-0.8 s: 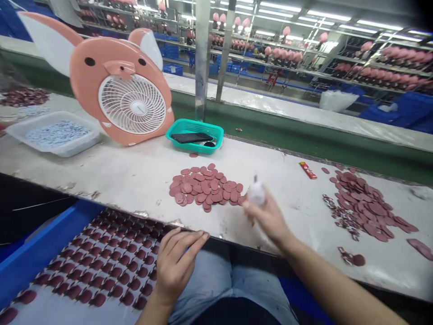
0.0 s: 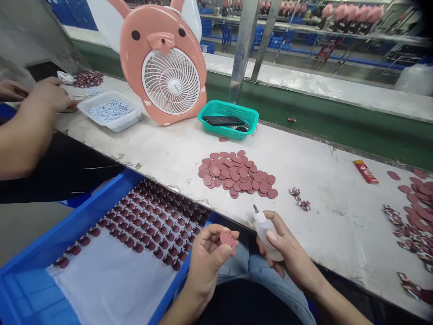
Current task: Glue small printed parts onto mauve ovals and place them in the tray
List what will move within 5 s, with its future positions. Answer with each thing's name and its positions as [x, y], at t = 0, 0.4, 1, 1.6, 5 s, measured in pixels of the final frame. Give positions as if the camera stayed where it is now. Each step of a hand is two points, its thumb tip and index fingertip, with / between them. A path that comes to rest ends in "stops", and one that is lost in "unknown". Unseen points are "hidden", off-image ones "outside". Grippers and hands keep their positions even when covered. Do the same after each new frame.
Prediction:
translucent glue bottle: [269, 237] [334, 251] [331, 280] [334, 282] [267, 201]
mauve oval: [228, 240] [226, 237] [237, 246] [236, 247] [244, 236]
small printed part: [304, 205] [304, 205] [304, 205] [304, 205] [299, 278]
left hand: [229, 244]/[228, 230] [221, 239]/[224, 222] [234, 250]/[234, 230] [232, 252]/[232, 231] [252, 235]/[243, 226]
right hand: [264, 228]/[258, 222] [325, 263]/[306, 228] [332, 301]/[309, 250] [332, 298]/[307, 252] [304, 268]/[291, 254]

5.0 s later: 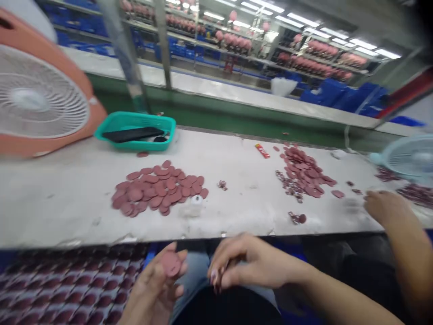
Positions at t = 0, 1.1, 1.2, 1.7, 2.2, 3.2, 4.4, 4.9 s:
mauve oval: [170, 264] [176, 283] [175, 284] [174, 285] [164, 297] [162, 296] hidden hidden
small printed part: [216, 279] [172, 285] [171, 284] [169, 292] [156, 321] [149, 318] outside hidden
left hand: [170, 261]/[173, 249] [171, 274]/[188, 266] [172, 274]/[188, 268] [170, 277]/[184, 268] [161, 300]/[174, 279] [156, 295]/[175, 278] unknown
right hand: [218, 266]/[212, 256] [180, 287]/[175, 288] [180, 286]/[175, 289] [183, 288]/[175, 294] [180, 316]/[166, 323] [175, 311]/[165, 320] outside [218, 137]/[220, 135]

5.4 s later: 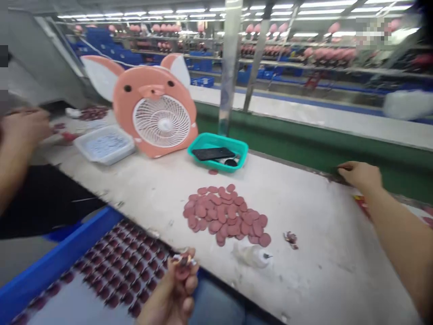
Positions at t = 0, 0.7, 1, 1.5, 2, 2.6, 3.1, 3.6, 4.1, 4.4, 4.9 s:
mauve oval: hidden outside outside outside outside outside outside outside outside outside [169, 302]
small printed part: hidden outside outside outside outside outside outside outside outside outside [159, 320]
right hand: [332, 170]/[336, 168] [315, 256]/[306, 257] outside outside outside outside outside outside outside outside outside/[162, 321]

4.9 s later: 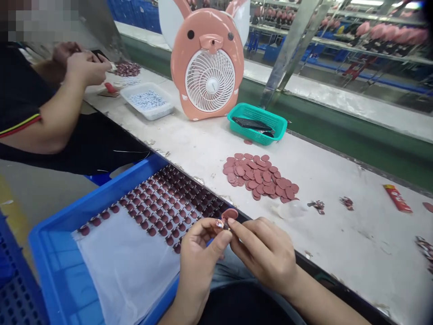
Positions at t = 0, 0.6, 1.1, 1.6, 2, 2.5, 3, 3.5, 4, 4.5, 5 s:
translucent glue bottle: [292, 210] [292, 210] [292, 210] [292, 210] [292, 210] [329, 220] [318, 213] [306, 224] [412, 281] [389, 273] [383, 276]
mauve oval: [229, 216] [143, 246] [150, 240] [152, 235] hidden hidden hidden hidden hidden hidden hidden
small printed part: [223, 225] [138, 252] [144, 247] [147, 242] hidden hidden hidden hidden hidden hidden hidden
mauve oval: hidden hidden hidden hidden hidden hidden hidden [278, 223] [270, 232] [273, 236] [270, 237]
left hand: [228, 230]/[220, 227] [157, 233]/[154, 236] [154, 241]/[150, 240] [153, 237]/[149, 239] [233, 205]/[236, 193] [268, 187]/[268, 185] [271, 208]/[295, 209] [284, 222]/[273, 214] [269, 227]/[265, 216] [271, 233]/[268, 221] [268, 236]/[265, 223]
right hand: [233, 233]/[230, 223] [237, 251]/[232, 246] [249, 249]/[244, 243] [265, 241]/[259, 234] [290, 210]/[303, 196] [316, 218]/[308, 214] [304, 208]/[293, 207] [302, 223]/[294, 215] [413, 295]/[363, 250] [374, 288]/[357, 249] [365, 290]/[352, 252]

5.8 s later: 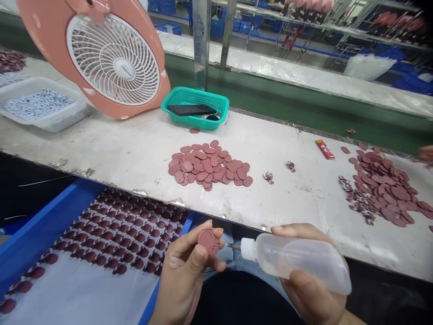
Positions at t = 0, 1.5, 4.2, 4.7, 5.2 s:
translucent glue bottle: [298, 261] [253, 140] stops
mauve oval: [208, 243] hidden [215, 236] [229, 254] [228, 256]
small printed part: [290, 166] [290, 166] [285, 166] [243, 241] [236, 249]
right hand: [287, 269]/[276, 232] [242, 142]/[243, 138] [283, 165]/[273, 172] [244, 254]/[238, 245] [239, 265]/[239, 259]

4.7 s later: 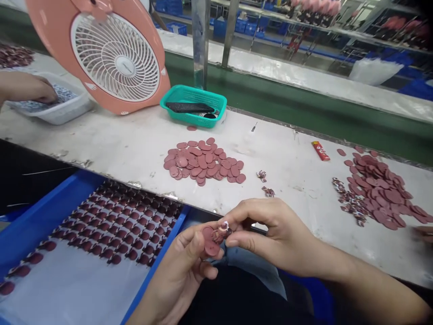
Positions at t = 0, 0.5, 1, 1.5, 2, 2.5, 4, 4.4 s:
mauve oval: [210, 241] [209, 244] [211, 244] [210, 241] [208, 241] [208, 250] [191, 248] [188, 250]
small printed part: [223, 229] [215, 237] [213, 236] [214, 234] [209, 239] [216, 264] [191, 253] [188, 255]
left hand: [212, 230]/[217, 232] [205, 235]/[212, 247] [206, 230]/[212, 245] [204, 230]/[212, 236] [204, 229]/[215, 231] [208, 244]/[218, 242] [187, 241]/[199, 244] [181, 244]/[199, 237]
right hand: [223, 241]/[218, 232] [217, 251]/[218, 246] [217, 250]/[216, 247] [217, 247]/[218, 245] [213, 248]/[213, 248] [225, 272]/[215, 265] [194, 258]/[183, 257] [191, 264]/[185, 261]

